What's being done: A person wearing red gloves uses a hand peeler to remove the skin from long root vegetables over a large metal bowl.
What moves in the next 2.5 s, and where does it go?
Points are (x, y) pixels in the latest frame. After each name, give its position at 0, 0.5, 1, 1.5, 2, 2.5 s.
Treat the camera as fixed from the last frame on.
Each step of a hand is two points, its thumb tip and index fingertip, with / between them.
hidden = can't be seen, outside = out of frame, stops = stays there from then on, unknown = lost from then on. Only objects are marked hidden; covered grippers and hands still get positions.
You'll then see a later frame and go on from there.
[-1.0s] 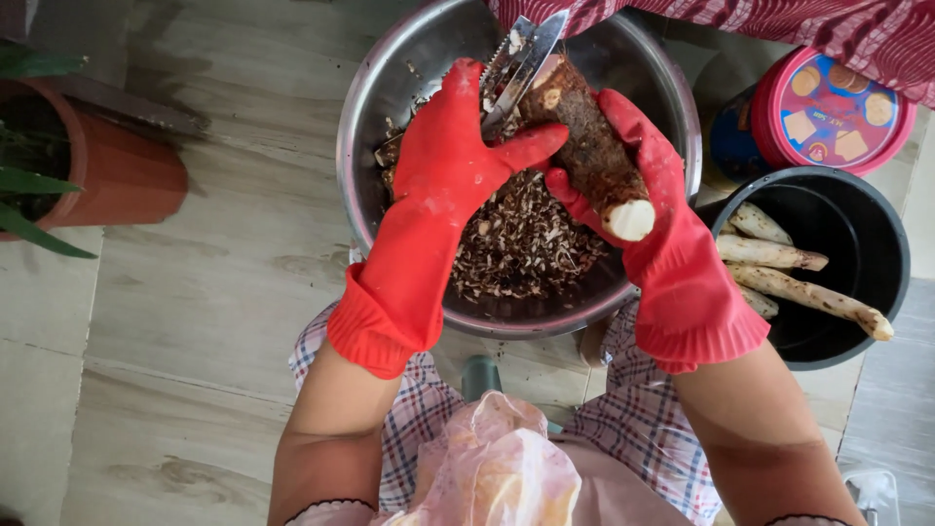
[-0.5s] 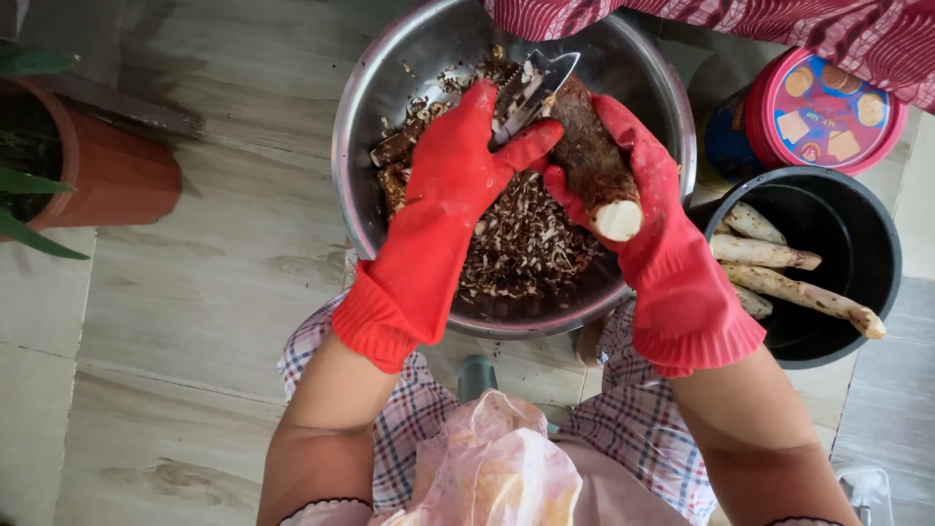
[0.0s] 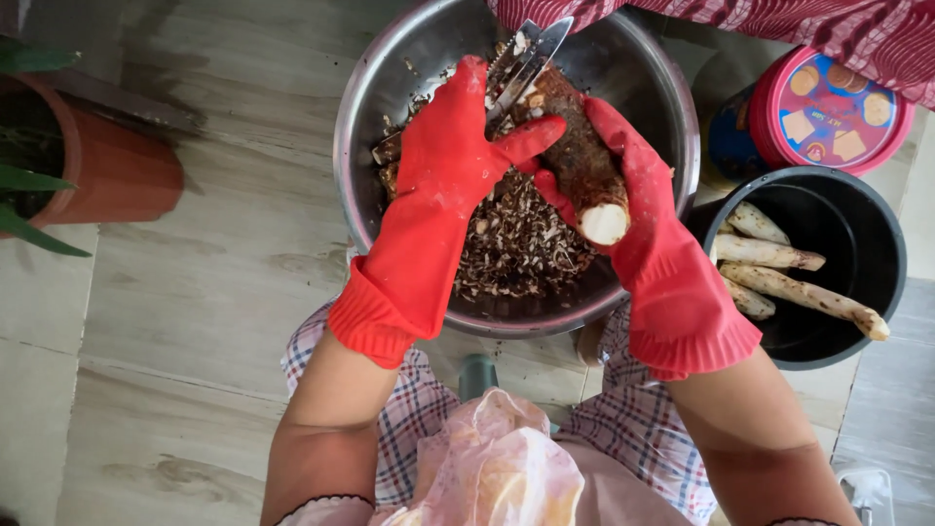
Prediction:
large brown taro root: (576, 150) (579, 152) (581, 155) (587, 152) (594, 138) (603, 138)
metal hand peeler: (519, 73) (527, 85) (537, 94) (552, 102) (562, 80) (584, 107)
left hand: (559, 121)/(491, 103) (554, 110)/(502, 97) (552, 111)/(506, 95) (580, 146)/(522, 118) (553, 111)/(527, 114) (565, 134)/(541, 133)
right hand: (596, 112)/(566, 105) (606, 119)/(583, 113) (602, 115)/(588, 118) (614, 109)/(596, 105) (616, 104)/(590, 93) (627, 107)/(602, 100)

